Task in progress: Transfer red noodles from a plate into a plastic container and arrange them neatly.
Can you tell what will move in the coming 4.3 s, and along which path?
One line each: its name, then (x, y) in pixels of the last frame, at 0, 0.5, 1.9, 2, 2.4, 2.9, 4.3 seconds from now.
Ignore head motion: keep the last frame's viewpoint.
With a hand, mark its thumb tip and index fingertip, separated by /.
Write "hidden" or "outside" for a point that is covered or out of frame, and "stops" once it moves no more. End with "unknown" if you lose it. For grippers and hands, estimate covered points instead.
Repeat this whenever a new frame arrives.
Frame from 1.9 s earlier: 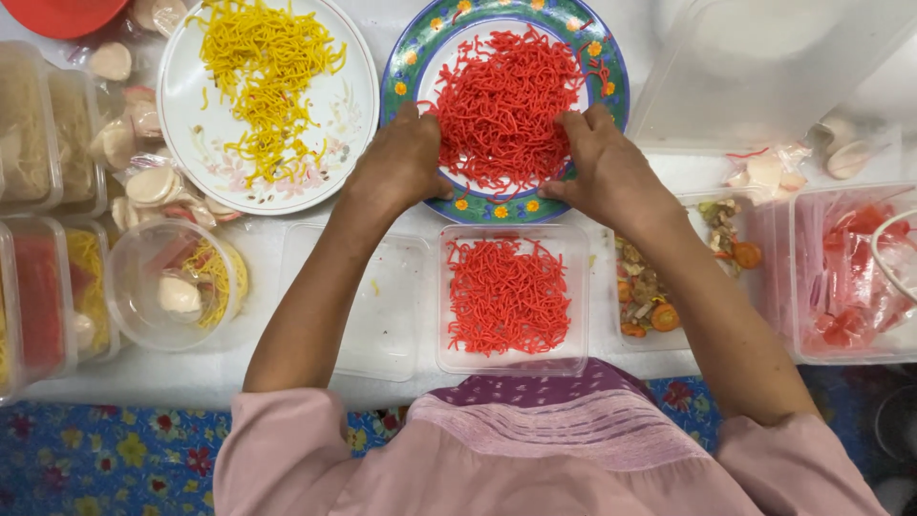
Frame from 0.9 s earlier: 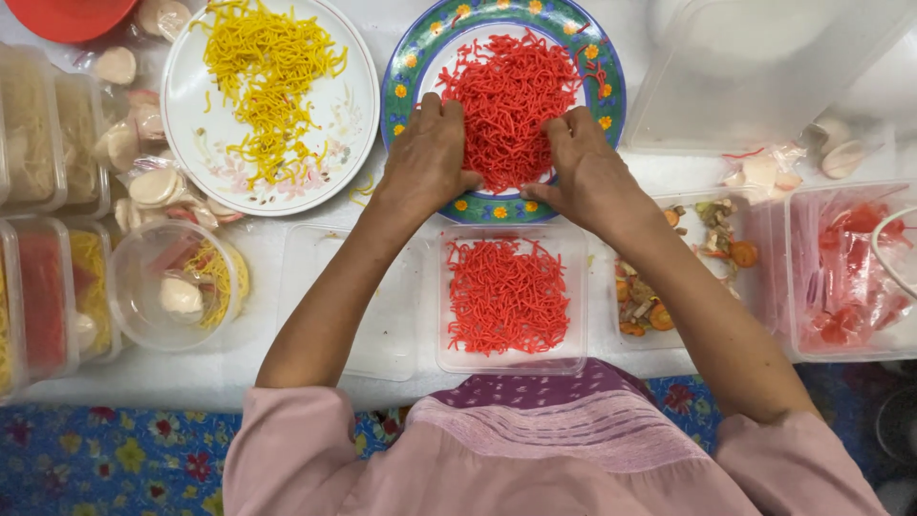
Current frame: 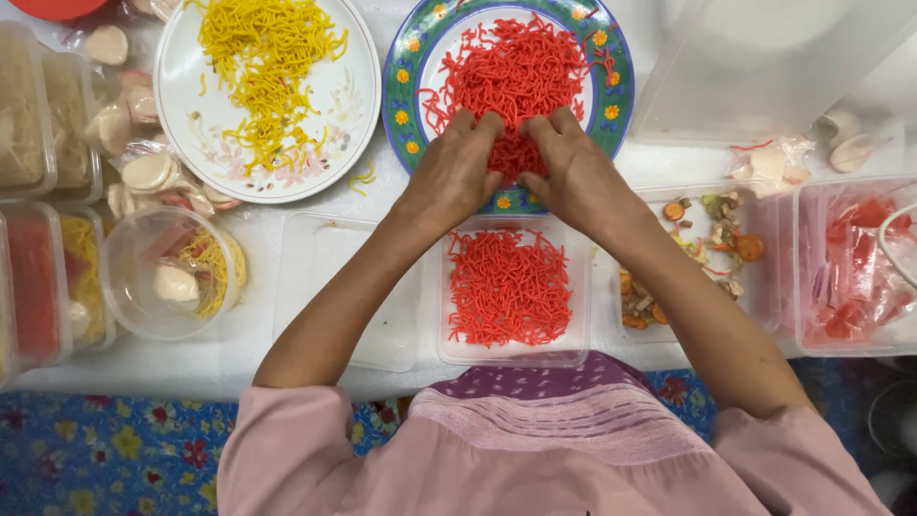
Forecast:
bunch of red noodles: (513, 152) (515, 146) (518, 254) (521, 251) (512, 266) (506, 274) (521, 290)
left hand: (493, 182)/(494, 135) (509, 154)/(509, 130) (489, 266)/(498, 252) (485, 265)/(496, 248) (483, 269)/(490, 250) (478, 273)/(489, 255) (494, 316)/(505, 301)
right hand: (526, 182)/(524, 132) (528, 159)/(523, 127) (543, 274)/(538, 247) (555, 263)/(545, 239) (533, 282)/(523, 258) (521, 283)/(519, 263) (543, 319)/(536, 298)

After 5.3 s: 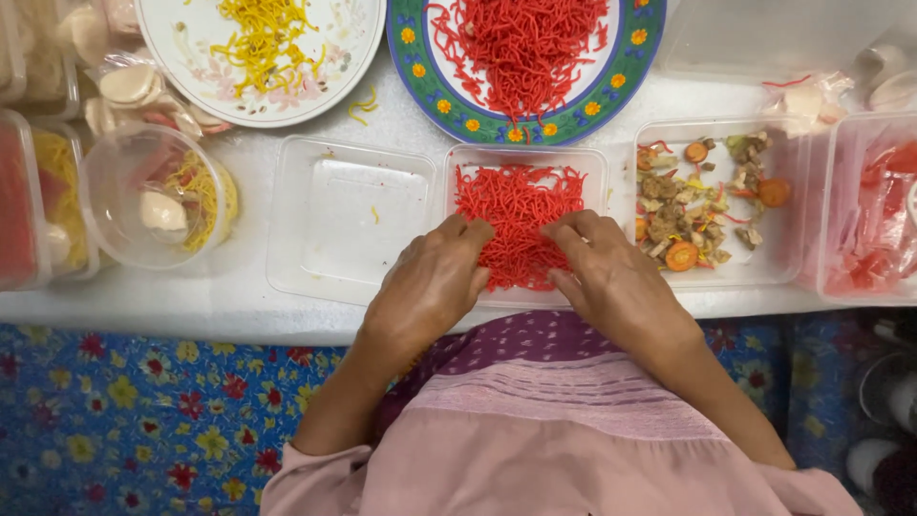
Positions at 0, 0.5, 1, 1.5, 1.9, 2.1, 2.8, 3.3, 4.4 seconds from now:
bunch of red noodles: (519, 236) (523, 237) (521, 225) (522, 218) (519, 223) (521, 220) (519, 228) (502, 227) (518, 228)
left hand: (480, 271)/(487, 239) (497, 260)/(502, 238) (499, 210)/(507, 188) (493, 210)/(501, 189) (485, 209)/(492, 197) (479, 212)/(485, 201) (489, 240)/(495, 221) (480, 226)/(483, 205) (483, 241)/(492, 226)
right hand: (552, 276)/(546, 237) (549, 256)/(544, 230) (538, 222)/(535, 191) (548, 214)/(541, 185) (553, 214)/(544, 197) (555, 212)/(553, 186) (557, 235)/(551, 210) (526, 228)/(516, 206) (540, 254)/(535, 231)

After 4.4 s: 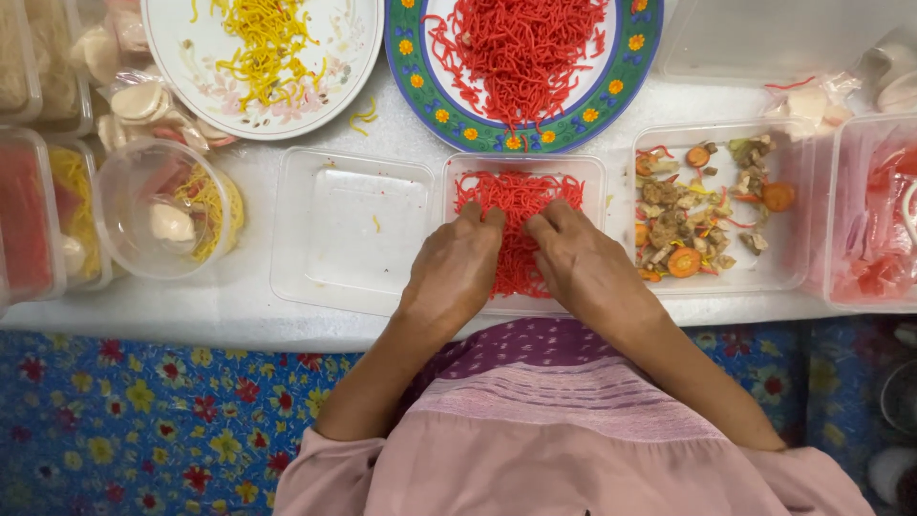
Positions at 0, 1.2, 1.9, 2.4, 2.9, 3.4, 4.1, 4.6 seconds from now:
bunch of red noodles: hidden hidden (527, 94) (514, 95) (514, 90) (513, 86) (525, 51) (515, 193)
left hand: (481, 247)/(491, 231) (484, 184)/(489, 174) (487, 109)/(513, 98) (475, 111)/(477, 99) (486, 117)/(447, 27) (498, 128)/(480, 86) (520, 92)/(511, 45) (508, 215)/(505, 177)
right hand: (539, 258)/(533, 236) (560, 197)/(557, 172) (552, 113)/(543, 98) (537, 120)/(533, 95) (535, 137)/(547, 73) (535, 132)/(533, 76) (542, 81)/(537, 28) (538, 214)/(523, 165)

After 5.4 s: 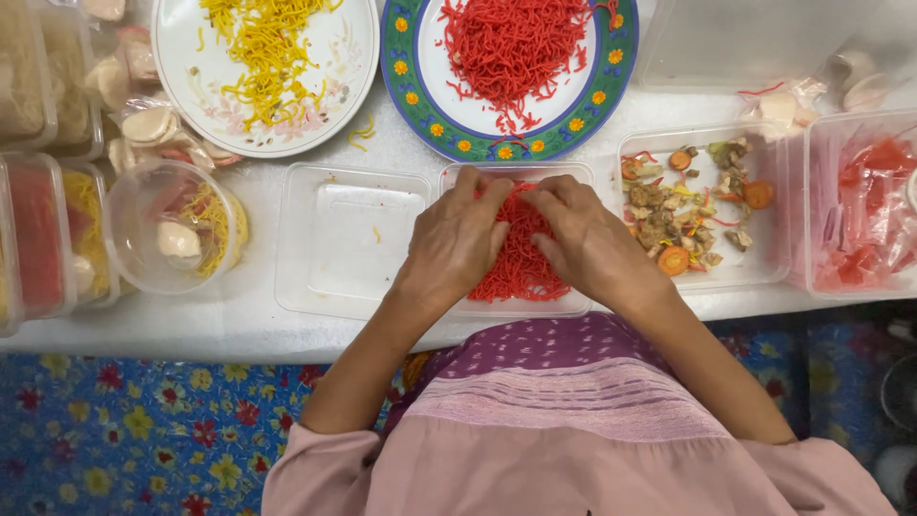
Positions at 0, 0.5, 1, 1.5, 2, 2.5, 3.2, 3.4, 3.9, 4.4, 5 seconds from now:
bunch of red noodles: (519, 222) (516, 228) (504, 230) (510, 229) (507, 233) (510, 231) (516, 235) (509, 239) (503, 235) (524, 235) (545, 241)
left hand: (499, 225)/(506, 191) (476, 217)/(481, 207) (474, 219)/(481, 199) (463, 201)/(470, 186) (469, 232)/(477, 209) (462, 237)/(471, 219) (490, 227)/(488, 207) (483, 245)/(489, 224) (464, 240)/(469, 223) (492, 232)/(498, 217) (530, 214)/(533, 200)
right hand: (536, 239)/(528, 202) (552, 208)/(539, 192) (527, 223)/(512, 198) (543, 202)/(532, 182) (532, 242)/(523, 214) (549, 235)/(545, 215) (539, 219)/(538, 200) (528, 244)/(521, 221) (533, 226)/(529, 206) (560, 213)/(547, 192) (591, 210)/(583, 192)

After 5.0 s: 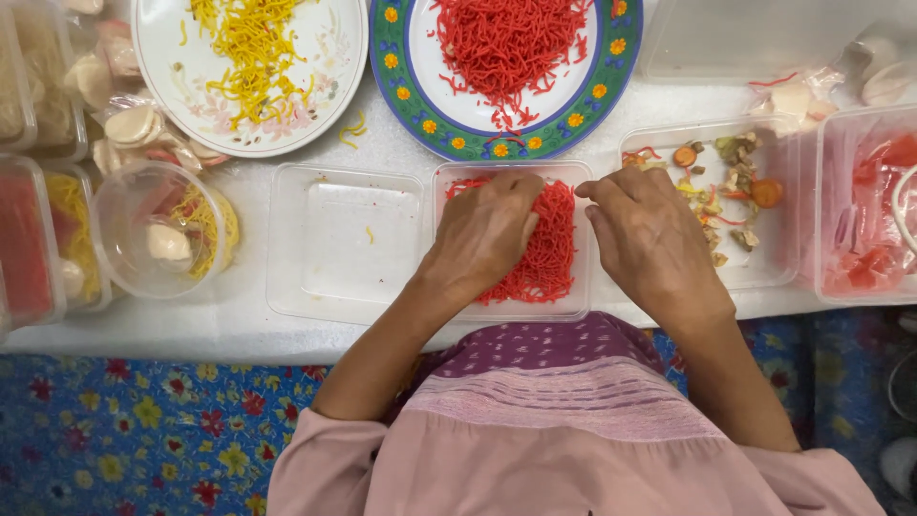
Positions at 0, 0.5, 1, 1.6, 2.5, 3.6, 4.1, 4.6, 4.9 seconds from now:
bunch of red noodles: (542, 244) (534, 243) (515, 243) (513, 240) (506, 239) (513, 239) (516, 239) (510, 239) (510, 233)
left hand: (527, 215)/(530, 200) (510, 218)/(518, 208) (462, 240)/(470, 227) (468, 255)/(482, 241) (465, 275)/(477, 266) (464, 243)/(492, 214) (461, 235)/(476, 200) (462, 257)/(486, 249) (475, 276)/(491, 279)
right hand: (589, 212)/(581, 194) (564, 228)/(552, 209) (557, 211)/(553, 204) (543, 220)/(539, 205) (539, 268)/(540, 252) (556, 229)/(531, 206) (570, 224)/(537, 195) (552, 245)/(548, 241) (555, 286)/(556, 277)

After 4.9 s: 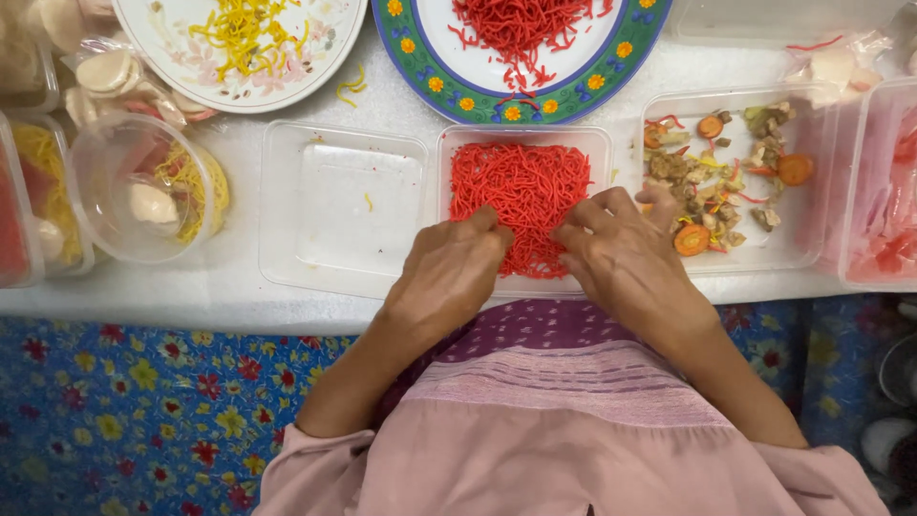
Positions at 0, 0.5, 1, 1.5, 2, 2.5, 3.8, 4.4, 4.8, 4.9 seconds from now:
left hand: (481, 249)/(498, 254) (501, 262)/(517, 273) (447, 246)/(473, 256) (456, 254)/(474, 257) (466, 249)/(487, 240) (470, 223)/(492, 206) (472, 210)/(489, 187) (474, 215)/(493, 198) (484, 196)/(500, 177) (474, 198)/(486, 180)
right hand: (565, 263)/(566, 253) (577, 254)/(574, 260) (581, 257)/(574, 265) (573, 255)/(572, 265) (555, 233)/(543, 212) (548, 221)/(546, 198) (554, 199)/(540, 164) (548, 199)/(540, 176) (573, 191)/(534, 159) (578, 191)/(549, 165)

